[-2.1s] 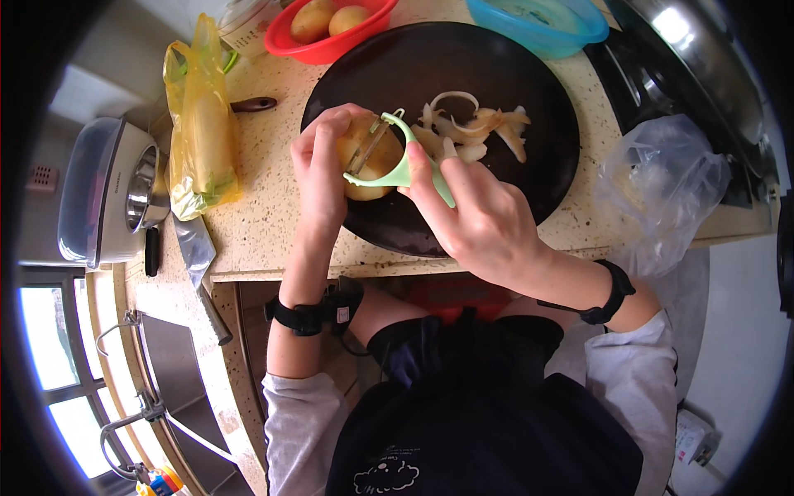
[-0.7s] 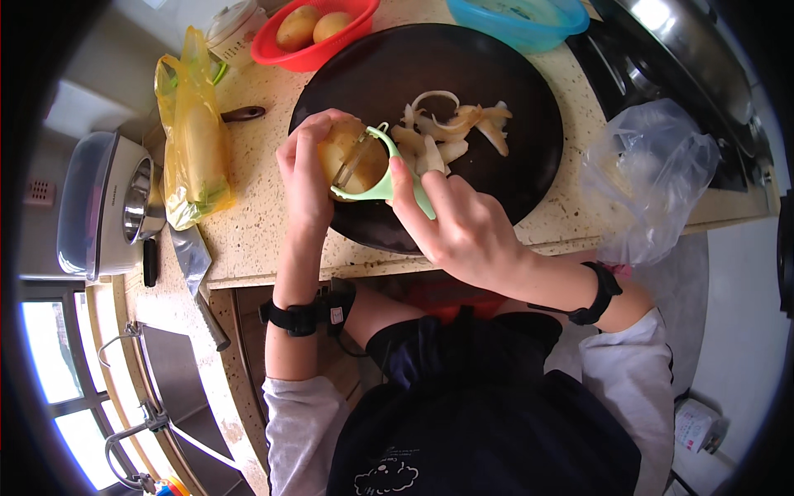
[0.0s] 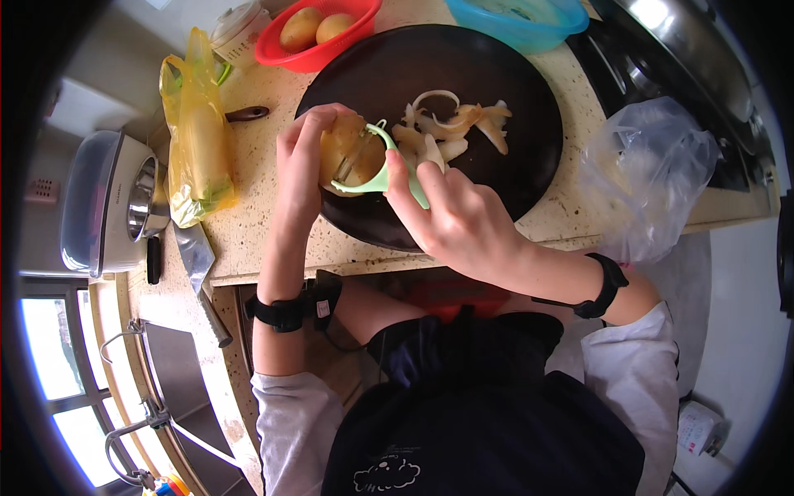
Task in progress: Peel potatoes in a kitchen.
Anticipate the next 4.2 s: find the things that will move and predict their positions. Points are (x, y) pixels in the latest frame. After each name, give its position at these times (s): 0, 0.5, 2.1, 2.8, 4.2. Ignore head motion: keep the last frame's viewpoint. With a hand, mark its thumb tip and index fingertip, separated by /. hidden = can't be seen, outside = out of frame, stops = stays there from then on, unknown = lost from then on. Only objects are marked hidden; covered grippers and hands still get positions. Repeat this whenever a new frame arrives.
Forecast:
light green vegetable peeler: (388, 177) (383, 184) (392, 208) (372, 125) (370, 184)
left hand: (325, 111)/(351, 113) (336, 113)/(352, 115) (318, 103)/(335, 111) (278, 110)/(338, 105) (323, 109)/(341, 108)
right hand: (427, 198)/(402, 161) (419, 200)/(395, 161) (412, 224)/(401, 192) (386, 144)/(374, 112) (391, 208)/(360, 172)

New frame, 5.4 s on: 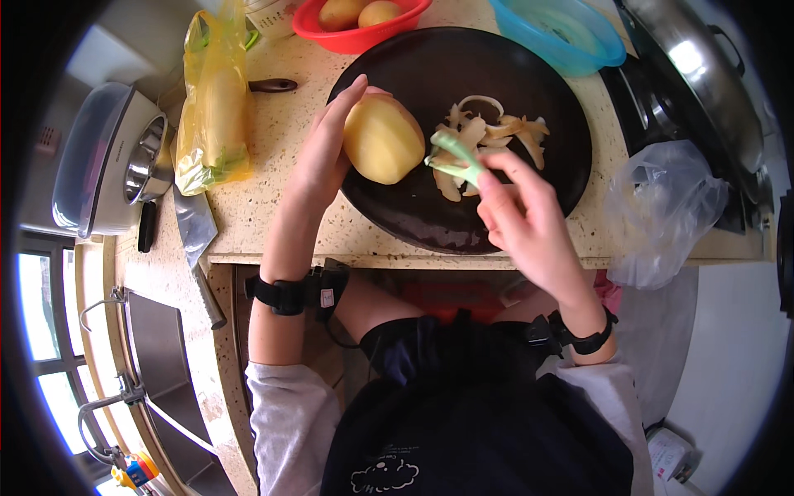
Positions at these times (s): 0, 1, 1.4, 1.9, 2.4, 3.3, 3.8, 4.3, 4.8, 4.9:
partly peeled potato: (383, 139) (404, 144) (388, 143) (393, 137) (397, 140) (398, 144) stops
light green vegetable peeler: (469, 167) (461, 107) (467, 93) (444, 136) (441, 129) (441, 142) (442, 144) (438, 145) (440, 150) (440, 154)
left hand: (356, 84)/(382, 95) (419, 183)/(426, 109) (379, 110)/(393, 105) (377, 81)/(400, 102) (398, 89)/(409, 100) (390, 96)/(403, 101) (388, 97)/(403, 102) (379, 98)/(397, 102) stops
right hand: (480, 182)/(471, 175) (435, 126)/(448, 141) (473, 105)/(458, 125) (448, 161)/(456, 105) (434, 151)/(455, 105) (434, 167)/(458, 119) (439, 170)/(456, 117) (440, 171)/(450, 113) (446, 177)/(454, 118) (444, 179)/(451, 122)

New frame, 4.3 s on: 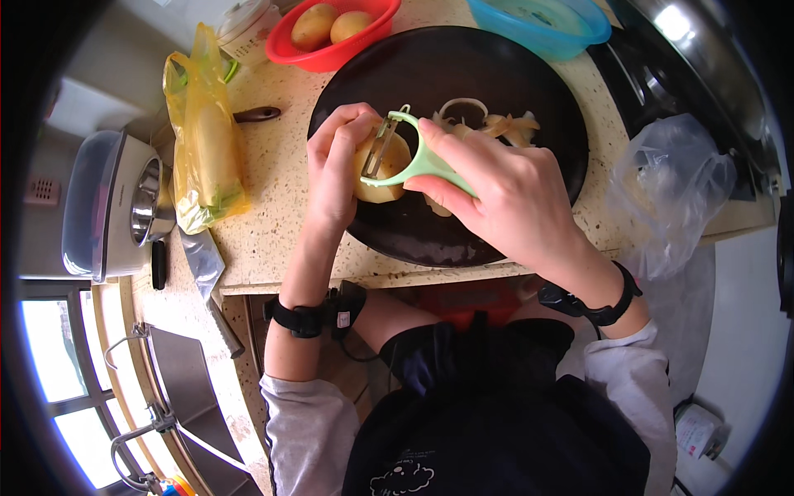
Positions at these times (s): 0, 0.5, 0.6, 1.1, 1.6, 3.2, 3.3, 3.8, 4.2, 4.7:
partly peeled potato: (380, 165) (382, 165) (382, 167) (379, 165) (379, 163) (380, 160) (380, 160) (362, 159) (358, 157) (347, 152)
light green vegetable peeler: (422, 162) (425, 167) (426, 171) (420, 177) (418, 183) (411, 186) (412, 186) (409, 199) stops
right hand: (429, 188)/(429, 127) (436, 193)/(434, 131) (434, 195)/(431, 136) (429, 199)/(429, 138) (416, 207)/(430, 147) (413, 207)/(426, 147) (413, 208)/(427, 147) (413, 220)/(423, 164) (409, 217)/(420, 164) (408, 220)/(416, 173)

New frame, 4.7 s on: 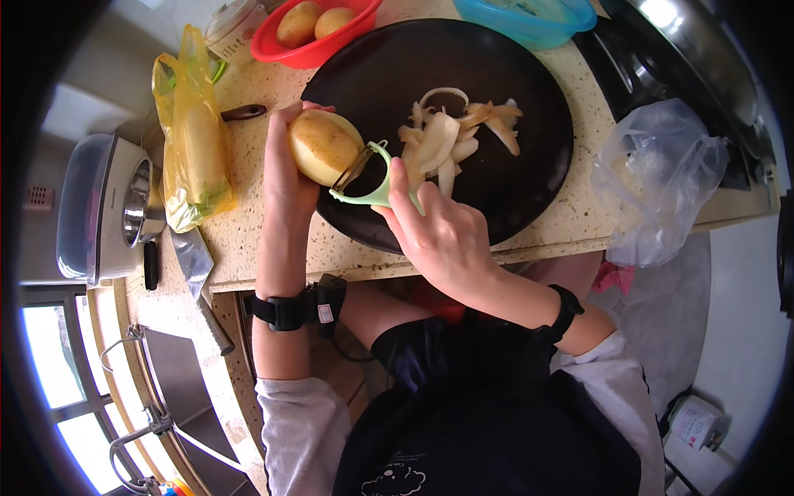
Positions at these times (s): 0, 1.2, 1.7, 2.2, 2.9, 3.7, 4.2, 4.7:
partly peeled potato: (326, 146) (357, 147) (362, 148) (365, 152) (363, 150) (346, 145) stops
light green vegetable peeler: (385, 192) (461, 83) (405, 141) (403, 142) (406, 176) (454, 156) (438, 133) (461, 85)
left hand: (287, 107)/(312, 106) (323, 98)/(357, 111) (333, 99)/(364, 113) (350, 99)/(370, 113) (337, 105)/(358, 105) (316, 94)/(341, 108) (317, 85)/(341, 102) (317, 90)/(347, 104)
right hand: (387, 211)/(392, 162) (474, 79)/(449, 97) (405, 166)/(416, 116) (407, 161)/(418, 118) (411, 196)/(414, 143) (477, 144)/(460, 162) (402, 173)/(436, 135) (425, 113)/(450, 107)

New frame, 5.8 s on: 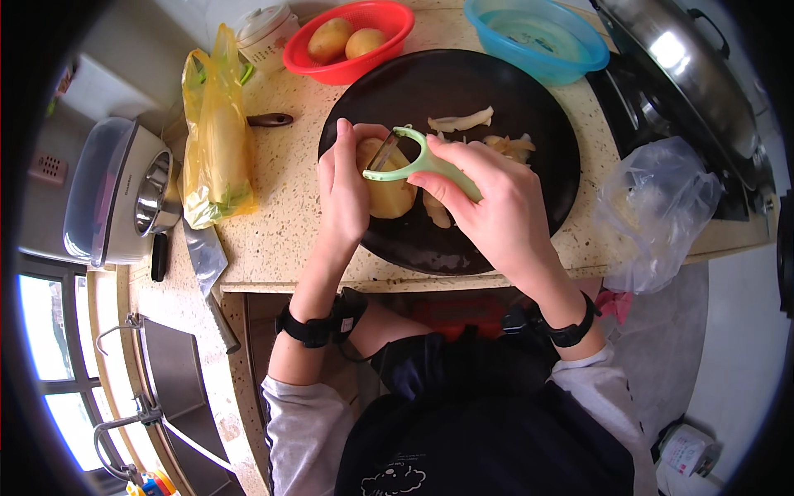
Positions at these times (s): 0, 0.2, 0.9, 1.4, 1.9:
light green vegetable peeler: (426, 162) (425, 165) (432, 178) (436, 181) (427, 201)
left hand: (341, 119)/(391, 138) (348, 120)/(391, 138) (367, 127)/(398, 147) (369, 126)/(399, 145) (348, 123)/(382, 135)
right hand: (424, 183)/(438, 145) (420, 182)/(441, 152) (433, 198)/(446, 162) (434, 203)/(448, 165) (421, 223)/(438, 181)

